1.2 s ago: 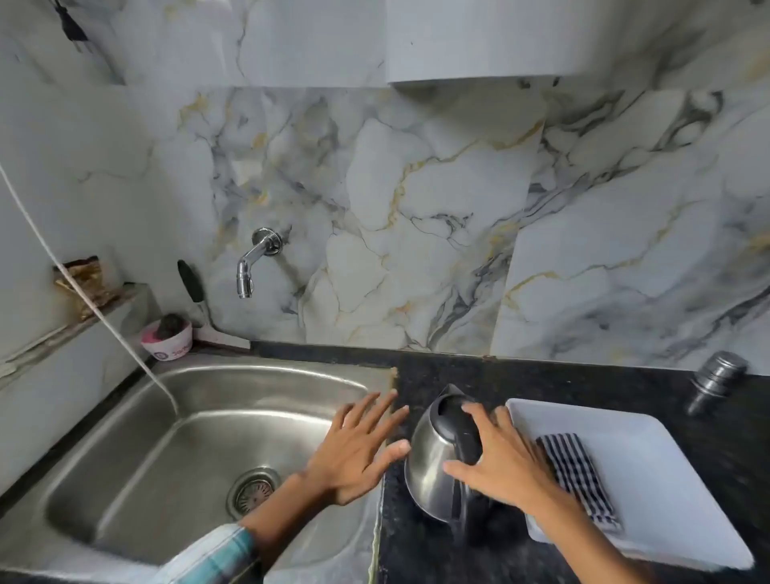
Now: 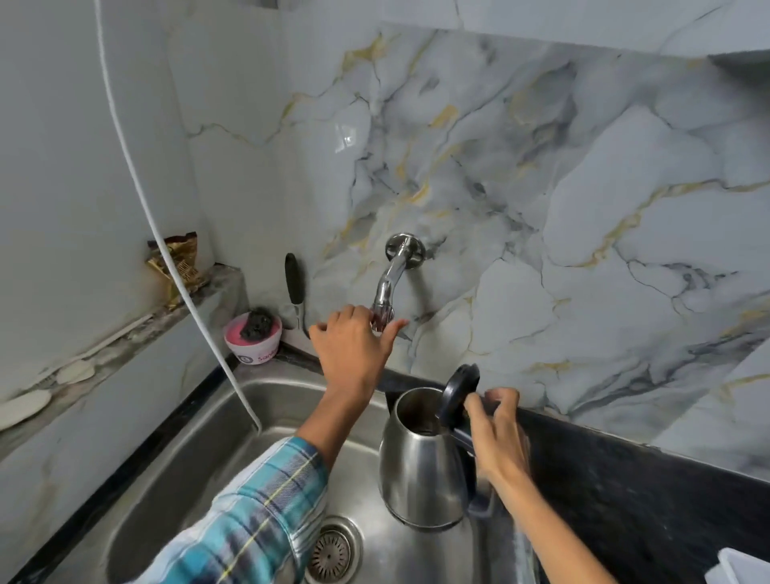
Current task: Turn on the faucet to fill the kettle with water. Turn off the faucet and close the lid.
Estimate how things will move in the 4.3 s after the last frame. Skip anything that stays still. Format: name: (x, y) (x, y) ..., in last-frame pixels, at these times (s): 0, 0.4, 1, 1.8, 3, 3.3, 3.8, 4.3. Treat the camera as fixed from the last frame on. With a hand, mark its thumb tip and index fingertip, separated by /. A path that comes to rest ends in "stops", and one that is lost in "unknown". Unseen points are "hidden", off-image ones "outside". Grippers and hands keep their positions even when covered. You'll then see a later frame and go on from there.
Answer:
stainless steel kettle with black lid and handle: (427, 458) (378, 428) (374, 426) (374, 440) (376, 429) (376, 428) (446, 462) outside
left hand: (401, 318)/(370, 326) (386, 319)/(386, 324) (399, 285)/(401, 249) (399, 287)/(399, 250) (380, 316)/(395, 313) (390, 314)/(388, 318) (478, 361)/(464, 342) outside/(652, 525)
right hand: (471, 395)/(482, 396) (424, 360)/(433, 367) (419, 359)/(425, 363) (421, 370)/(423, 375) (430, 369)/(427, 376) (424, 365)/(424, 372) (490, 397)/(499, 416) outside

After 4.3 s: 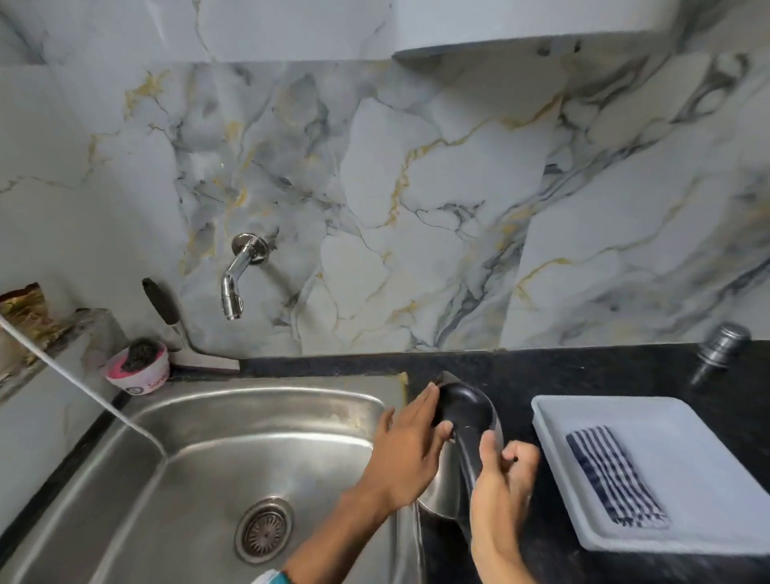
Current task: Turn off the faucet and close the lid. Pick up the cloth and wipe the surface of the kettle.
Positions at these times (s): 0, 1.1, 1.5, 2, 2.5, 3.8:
stainless steel kettle with black lid and handle: (457, 452) (510, 466) (509, 479) (510, 469) (511, 473) (500, 476)
dark and white checked cloth: (615, 477) (633, 466) (544, 425) (532, 419) (507, 392) (598, 479)
left hand: (451, 423)/(440, 386) (527, 431)/(480, 391) (510, 430)/(478, 397) (506, 423)/(479, 395) (510, 420)/(479, 394) (530, 421)/(483, 382)
right hand: (492, 438)/(501, 463) (607, 466)/(608, 465) (524, 445)/(523, 417) (516, 408)/(494, 412) (505, 393)/(485, 399) (598, 448)/(625, 426)

